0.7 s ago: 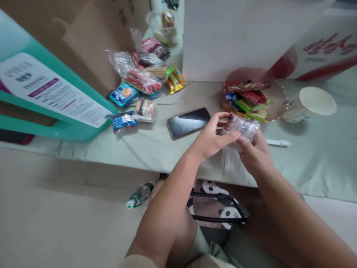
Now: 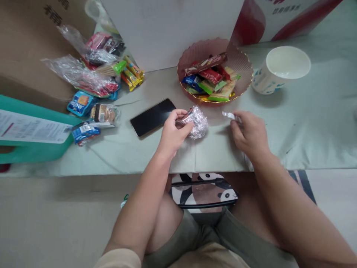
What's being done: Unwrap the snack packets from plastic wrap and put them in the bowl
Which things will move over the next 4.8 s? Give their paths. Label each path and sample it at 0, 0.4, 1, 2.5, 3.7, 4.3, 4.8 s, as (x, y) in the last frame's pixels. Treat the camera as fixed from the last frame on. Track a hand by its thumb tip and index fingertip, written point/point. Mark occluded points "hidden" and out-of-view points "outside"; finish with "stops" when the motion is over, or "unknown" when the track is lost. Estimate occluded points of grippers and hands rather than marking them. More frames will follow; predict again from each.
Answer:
red-brown snack packets: (189, 121) (192, 125) (186, 127) (207, 134) (193, 136) (201, 134) (201, 134)
clear plastic wrap: (197, 124) (201, 127) (188, 125) (191, 130) (180, 135) (195, 125) (202, 112)
white utility knife: (233, 117) (212, 130) (232, 127) stops
left hand: (192, 124)/(188, 115) (195, 129)/(189, 121) (191, 133)/(187, 119) (162, 124)/(163, 130) (163, 110)/(164, 115) (170, 106)/(167, 115) (165, 91)/(164, 106)
right hand: (231, 123)/(226, 117) (211, 134)/(210, 129) (231, 131)/(229, 126) (242, 127)/(235, 127) (206, 143)/(203, 134) (237, 117)/(230, 114) (257, 95)/(257, 94)

